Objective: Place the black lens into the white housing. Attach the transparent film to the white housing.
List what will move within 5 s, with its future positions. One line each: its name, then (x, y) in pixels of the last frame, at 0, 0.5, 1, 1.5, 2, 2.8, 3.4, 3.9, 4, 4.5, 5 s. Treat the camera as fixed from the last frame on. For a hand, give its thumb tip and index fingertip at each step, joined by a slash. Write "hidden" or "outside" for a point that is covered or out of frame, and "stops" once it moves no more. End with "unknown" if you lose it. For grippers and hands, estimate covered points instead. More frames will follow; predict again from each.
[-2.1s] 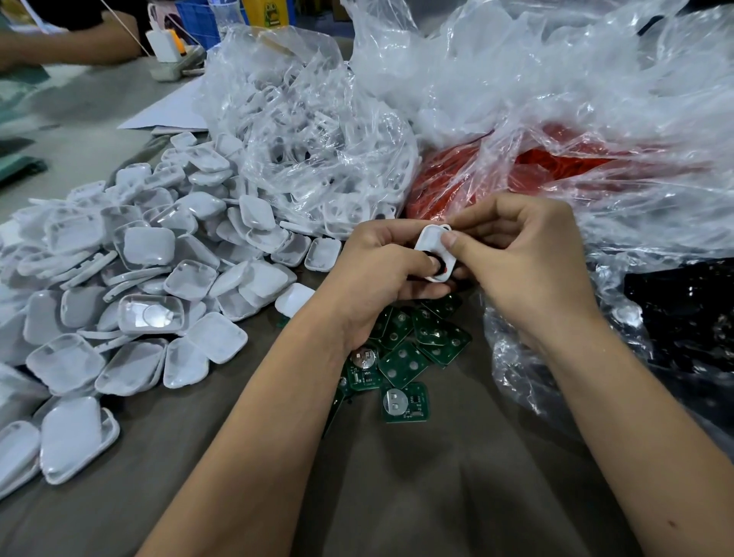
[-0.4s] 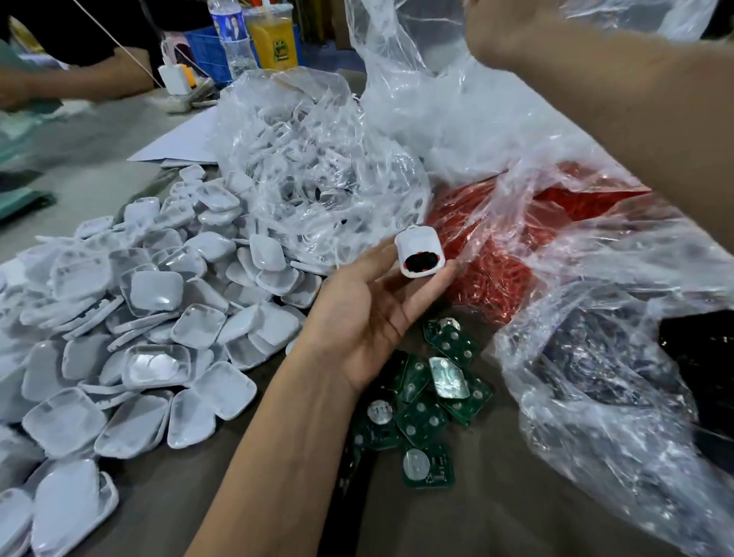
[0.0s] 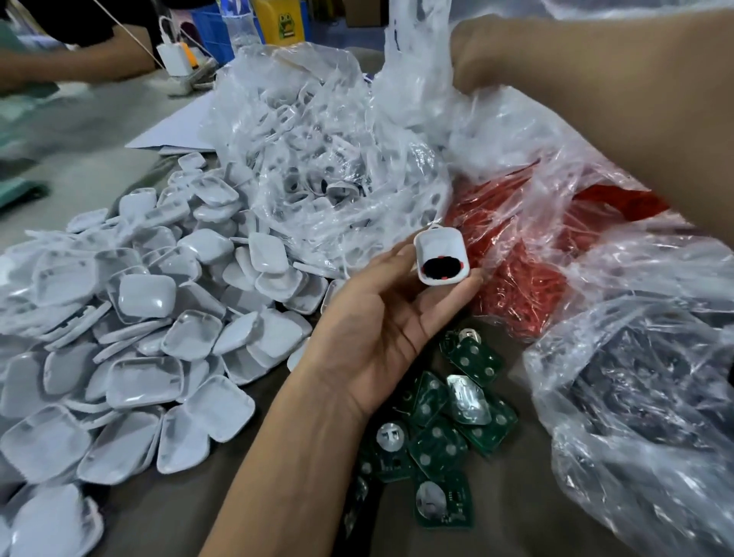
white housing with black lens: hidden hidden (452, 256) (446, 256) (443, 255) (435, 255) (438, 257) (464, 246) (473, 247) (500, 253) (509, 253)
transparent film: hidden hidden hidden hidden hidden (493, 223) (502, 266) (515, 247) (508, 246) (510, 250) (518, 252)

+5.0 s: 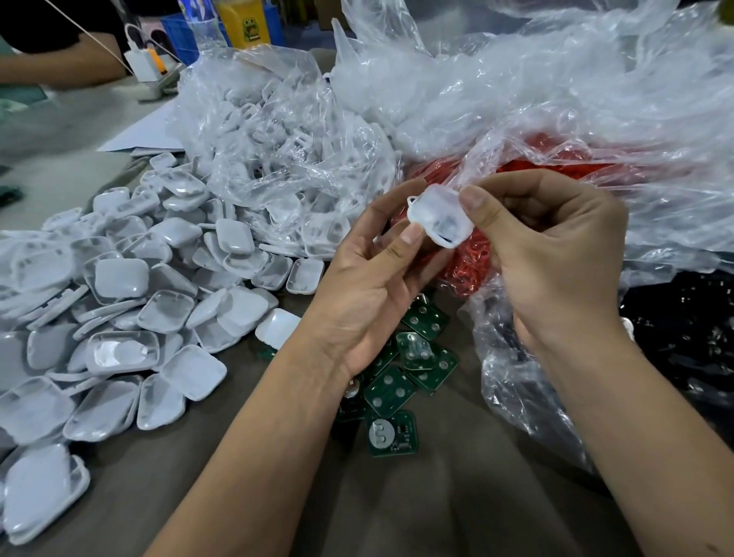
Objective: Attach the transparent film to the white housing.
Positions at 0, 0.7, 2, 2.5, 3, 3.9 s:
white housing with black lens: (439, 217) (439, 220) (423, 218) (424, 218) (415, 209) (301, 161)
transparent film: (443, 214) (442, 218) (425, 218) (425, 219) (415, 209) (301, 161)
left hand: (425, 230)/(428, 188) (429, 236)/(429, 190) (406, 220)/(422, 193) (407, 221)/(423, 192) (393, 213)/(408, 184) (282, 177)/(300, 140)
right hand: (463, 189)/(477, 186) (450, 204)/(466, 199) (452, 200)/(440, 207) (451, 204)/(435, 206) (454, 195)/(439, 181) (353, 306)/(365, 298)

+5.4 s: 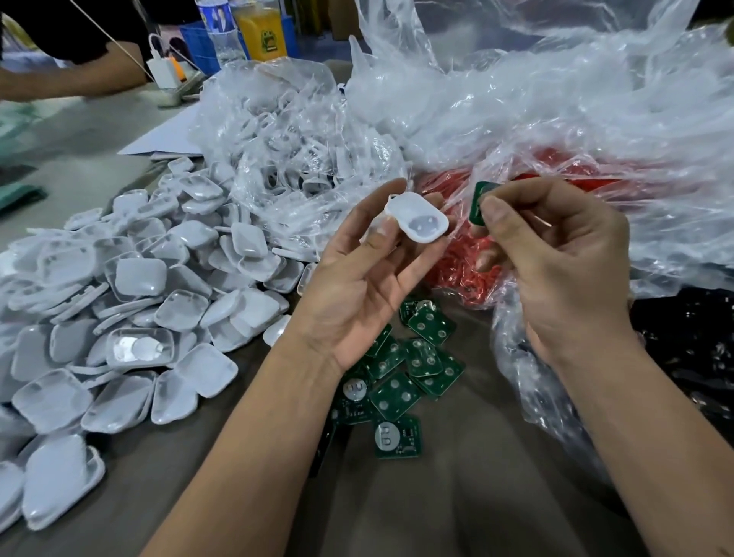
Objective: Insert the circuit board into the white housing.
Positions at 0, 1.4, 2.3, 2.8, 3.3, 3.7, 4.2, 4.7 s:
white housing with black lens: (416, 217) (437, 229) (455, 244) (451, 245) (456, 242) (444, 252) (434, 252) (440, 251)
transparent film: (417, 217) (435, 228) hidden hidden hidden hidden hidden hidden
green circuit board: (485, 203) (467, 212) (462, 240) (455, 243) (457, 242) (444, 251) stops
left hand: (404, 228)/(413, 191) (440, 257)/(424, 218) (460, 274)/(433, 238) (458, 277)/(435, 238) (459, 270)/(439, 230) (443, 255)/(440, 264) (426, 248)/(426, 251) (438, 253)/(436, 242)
right hand: (482, 206)/(486, 200) (481, 213)/(488, 208) (475, 216)/(476, 221) (462, 226)/(472, 228) (466, 234)/(471, 231) (453, 243)/(457, 243) (461, 233)/(452, 252) (457, 245)/(467, 252)

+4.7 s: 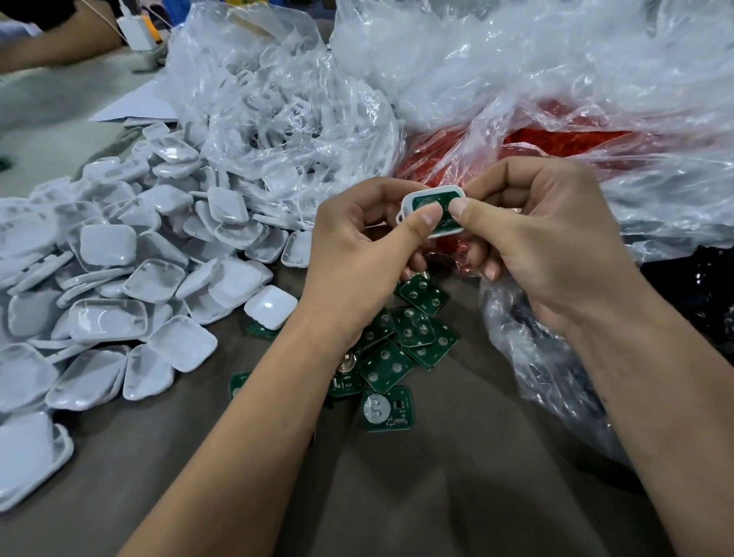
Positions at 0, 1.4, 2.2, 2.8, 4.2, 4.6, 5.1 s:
white housing with black lens: (434, 211) (436, 207) (443, 203) (438, 178) (435, 203) stops
green circuit board: (437, 211) (436, 208) (446, 203) (440, 178) (435, 207) stops
left hand: (431, 213)/(429, 202) (421, 210)/(434, 193) (415, 215)/(430, 190) (427, 190)/(439, 173) (420, 200)/(451, 186) (421, 200)/(453, 184) (420, 210)/(450, 180)
right hand: (452, 205)/(463, 212) (447, 193)/(457, 192) (455, 194)/(477, 194) (470, 148)/(475, 149) (439, 205)/(443, 186) (443, 199)/(447, 187) (439, 205)/(447, 189)

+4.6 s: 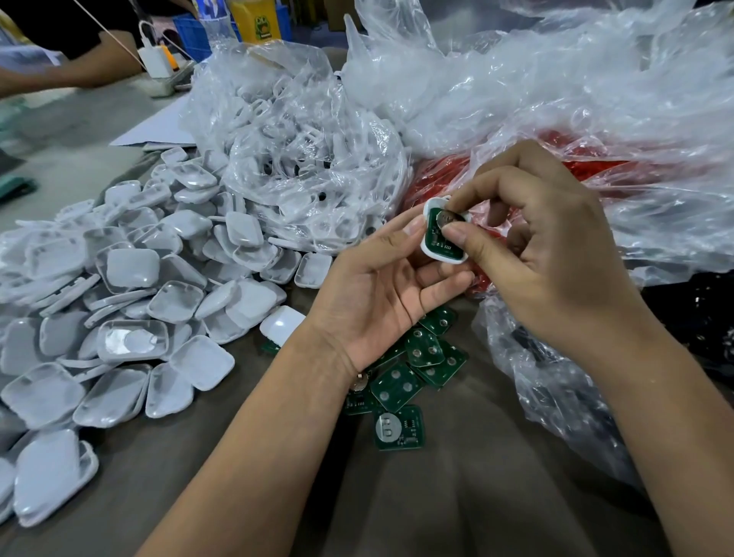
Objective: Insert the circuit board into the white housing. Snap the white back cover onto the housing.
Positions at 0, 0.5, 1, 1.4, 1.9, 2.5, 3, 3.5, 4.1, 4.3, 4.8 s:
white housing with black lens: (446, 231) (448, 231) (448, 225) (445, 222) (447, 225) (291, 157) (210, 144) (267, 151) (288, 154) (305, 159) (386, 194)
green circuit board: (445, 233) (448, 235) (448, 228) (445, 226) (447, 228) (291, 157) (210, 142) (267, 150) (288, 154) (306, 160) (388, 195)
white back cover: (282, 325) (282, 325) (282, 325) (282, 325) (282, 325) (282, 325) (273, 332) (387, 257) (406, 205) (415, 201) (430, 199)
left hand: (430, 228)/(460, 214) (429, 237)/(457, 210) (432, 231)/(462, 198) (436, 229)/(458, 194) (429, 229)/(459, 198) (276, 169)/(311, 148) (199, 159)/(226, 127) (254, 165)/(280, 132) (272, 170)/(302, 141) (296, 174)/(318, 139) (387, 220)/(386, 157)
right hand: (451, 226)/(454, 215) (447, 233)/(454, 218) (459, 215)/(482, 193) (482, 201)/(467, 200) (481, 198)/(467, 199) (385, 306)/(384, 297) (280, 334)/(287, 319) (382, 282)/(386, 230) (432, 245)/(412, 171) (443, 237)/(422, 161) (427, 229)/(435, 166)

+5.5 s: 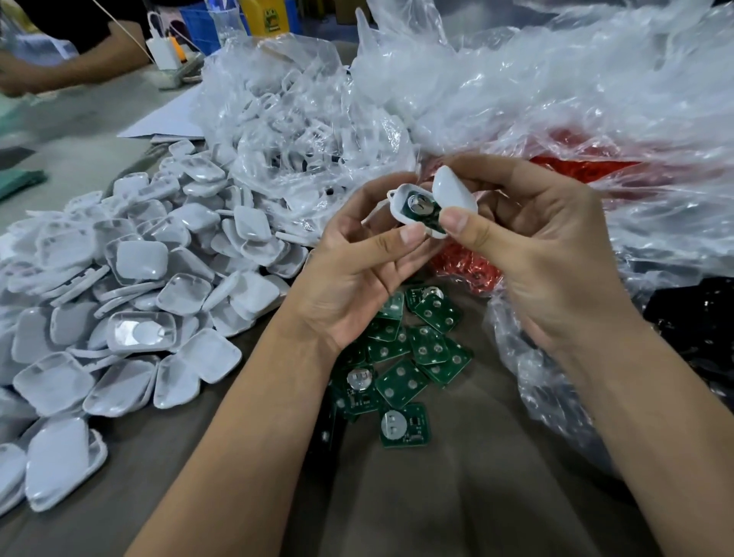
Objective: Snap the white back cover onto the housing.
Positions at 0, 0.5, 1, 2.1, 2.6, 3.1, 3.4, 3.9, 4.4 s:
white housing with black lens: (420, 210) (418, 216) (428, 216) (434, 216) (439, 221) (447, 230) (441, 229) (449, 230) (441, 233)
white back cover: (454, 194) (447, 201) (443, 216) (439, 216) (439, 221) (447, 229) (440, 227) (450, 228) (441, 231)
left hand: (421, 240)/(419, 185) (424, 250)/(417, 190) (432, 257)/(426, 196) (443, 250)/(423, 199) (449, 256)/(427, 208) (430, 230)/(426, 220) (426, 234)/(423, 220) (442, 242)/(428, 224) (437, 241)/(418, 227)
right hand: (443, 217)/(453, 167) (438, 224)/(451, 174) (430, 243)/(438, 192) (456, 240)/(432, 200) (457, 247)/(434, 204) (444, 242)/(440, 206) (449, 227)/(445, 208) (462, 216)/(456, 206) (453, 216)/(445, 202)

